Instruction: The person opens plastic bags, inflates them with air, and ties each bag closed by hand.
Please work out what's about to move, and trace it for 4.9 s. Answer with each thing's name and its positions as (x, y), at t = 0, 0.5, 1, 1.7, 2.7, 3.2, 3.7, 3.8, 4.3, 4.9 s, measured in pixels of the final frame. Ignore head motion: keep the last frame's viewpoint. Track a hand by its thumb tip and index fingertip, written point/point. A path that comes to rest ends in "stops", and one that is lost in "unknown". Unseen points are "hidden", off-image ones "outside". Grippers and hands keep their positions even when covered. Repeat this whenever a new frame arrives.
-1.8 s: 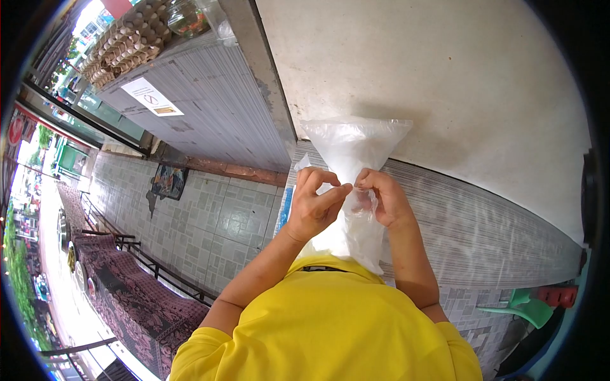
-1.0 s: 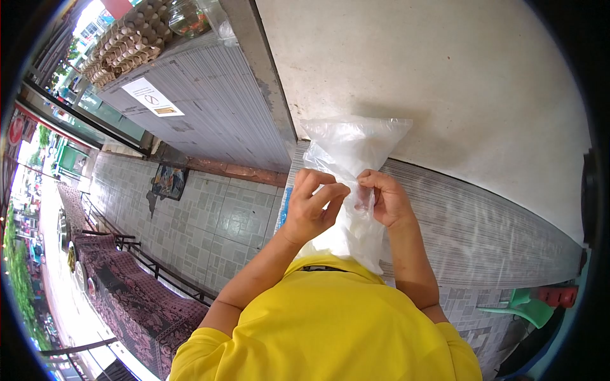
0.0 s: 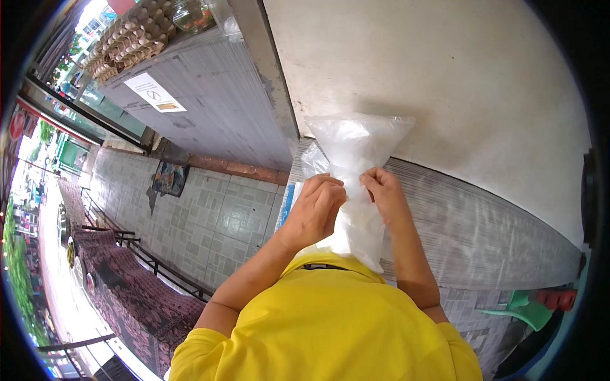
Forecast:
clear plastic bag: (338, 173) (375, 217) (370, 148) (364, 149) (362, 140) stops
clear plastic bag: hidden hidden (349, 221) (349, 221) (344, 222) (335, 217) (338, 219) (338, 219) (344, 215) (343, 230)
left hand: (340, 200)/(343, 196) (330, 237)/(334, 235) (328, 145)/(344, 143) (325, 160)/(330, 162) (326, 210)/(330, 195) (325, 185)/(325, 167) (334, 188)/(332, 185) (332, 179)/(333, 181) (344, 175)/(341, 185) (334, 173)/(339, 181)
right hand: (361, 176)/(362, 179) (426, 179)/(420, 191) (388, 143)/(383, 145) (381, 166)/(383, 166) (368, 214)/(368, 202) (346, 191)/(344, 172) (347, 189)/(344, 177) (348, 182)/(345, 177) (358, 163)/(349, 183) (327, 177)/(328, 178)

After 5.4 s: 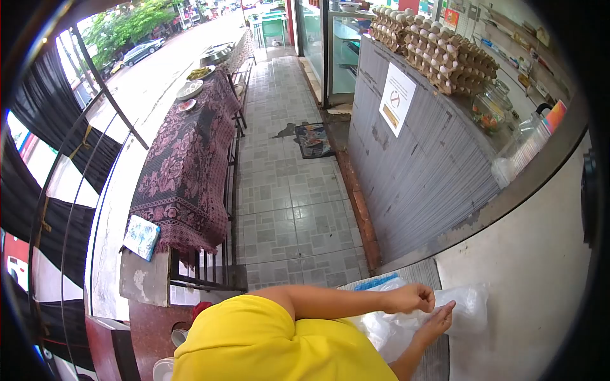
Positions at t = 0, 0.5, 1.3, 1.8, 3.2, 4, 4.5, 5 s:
clear plastic bag: (402, 329) (403, 332) (423, 332) (424, 336) (426, 336) (440, 334) (439, 313) (414, 315)
left hand: (429, 306)/(429, 310) (433, 310)/(432, 307) (443, 311)/(439, 314) (444, 315)/(437, 320) (447, 322)/(444, 319) (453, 321)/(446, 322) (464, 283)/(458, 290) (412, 272)/(417, 262)
right hand: (451, 303)/(438, 306) (445, 304)/(438, 311) (445, 324)/(443, 322) (456, 329)/(442, 332) (450, 326)/(441, 330) (459, 335)/(447, 341) (433, 331)/(435, 331) (444, 337)/(444, 335)

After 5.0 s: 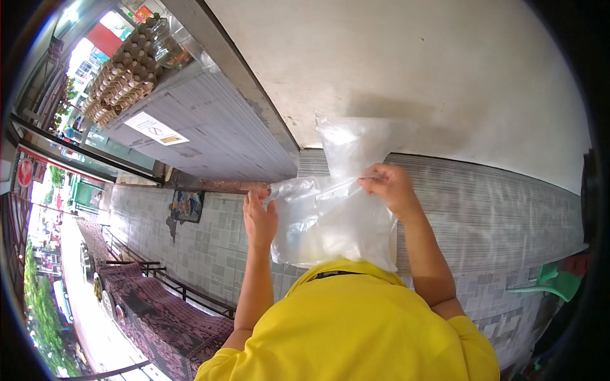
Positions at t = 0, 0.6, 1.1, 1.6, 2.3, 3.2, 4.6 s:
clear plastic bag: (319, 211) (341, 235) (331, 240) (327, 265) (335, 241) (336, 240) (337, 246)
left hand: (275, 198)/(266, 190) (340, 206)/(335, 195) (310, 183)/(318, 193) (320, 192)/(338, 209) (323, 200)/(332, 193) (320, 194)/(326, 196) (327, 202)/(334, 198)
right hand: (360, 184)/(360, 181) (333, 185)/(337, 199) (324, 189)/(333, 193) (305, 217)/(320, 223) (329, 180)/(335, 188) (332, 191)/(336, 196) (335, 192)/(339, 203)

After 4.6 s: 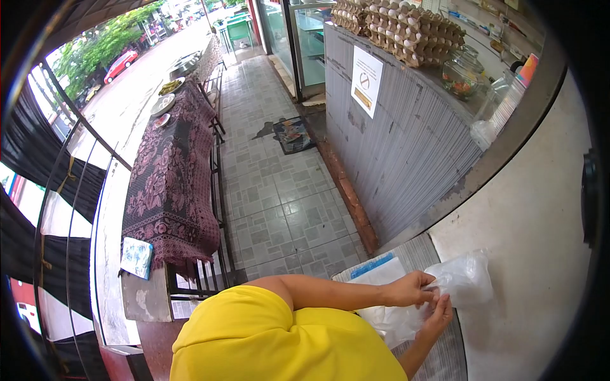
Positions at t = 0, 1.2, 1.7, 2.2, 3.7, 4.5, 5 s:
clear plastic bag: (404, 318) (409, 317) (412, 311) (431, 293) (431, 312) (393, 322) (398, 322)
left hand: (440, 295)/(439, 296) (420, 315)/(419, 306) (436, 285)/(431, 290) (430, 262)/(426, 270) (439, 298)/(444, 288) (447, 274)/(432, 296) (449, 285)/(435, 301)
right hand: (444, 294)/(435, 300) (451, 298)/(447, 299) (433, 298)/(436, 297) (453, 310)/(454, 308) (467, 299)/(460, 301) (422, 291)/(415, 303) (443, 291)/(432, 298)

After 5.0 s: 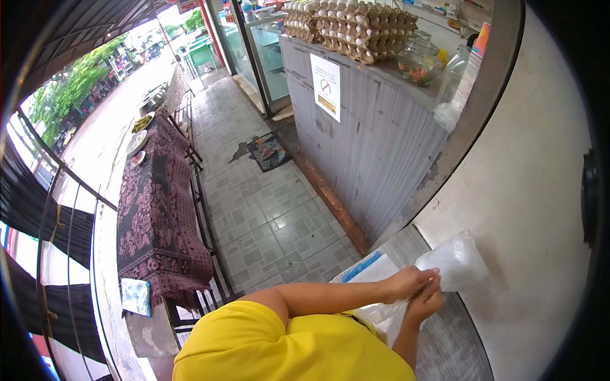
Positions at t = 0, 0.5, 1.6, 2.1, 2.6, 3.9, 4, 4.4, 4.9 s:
left hand: (437, 271)/(427, 289) (432, 274)/(423, 287) (433, 279)/(427, 284) (433, 286)/(427, 292) (433, 287)/(426, 290) (430, 289)/(427, 288) (428, 293)/(427, 288) (426, 281)/(425, 279) (427, 292)/(425, 289)
right hand: (433, 277)/(424, 286) (438, 279)/(432, 282) (444, 282)/(437, 289) (446, 282)/(435, 290) (444, 285)/(439, 290) (439, 287)/(430, 286) (440, 286)/(429, 284) (433, 285)/(430, 285) (444, 285)/(437, 288)

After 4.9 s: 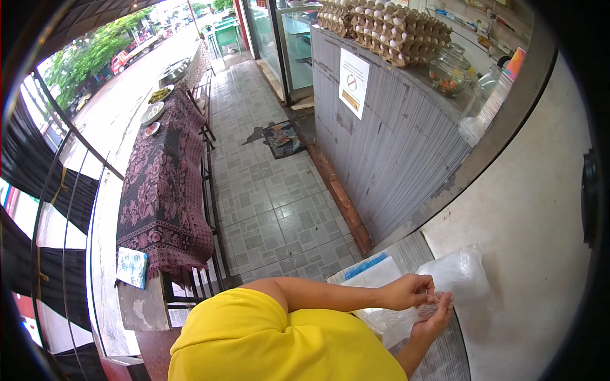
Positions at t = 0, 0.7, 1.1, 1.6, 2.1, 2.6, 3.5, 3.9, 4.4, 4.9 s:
clear plastic bag: (402, 321) (418, 327) (418, 324) (469, 301) (447, 280) (450, 281) stops
clear plastic bag: hidden hidden hidden hidden (394, 313) (394, 313) (406, 304) (393, 299) (401, 307) (405, 343)
left hand: (432, 298)/(430, 295) (410, 321)/(407, 321) (416, 304)/(408, 307) (478, 256)/(484, 254) (429, 272)/(434, 276) (425, 268)/(424, 269) (403, 278)/(401, 279) (382, 273)/(387, 265) (388, 291)/(396, 287) (393, 336)/(400, 335)
right hand: (448, 294)/(441, 296) (472, 322)/(459, 331) (449, 320)/(443, 324) (499, 304)/(494, 304) (442, 297)/(441, 295) (445, 302)/(442, 301) (412, 349)/(411, 346) (416, 338)/(414, 336) (424, 321)/(423, 326) outside

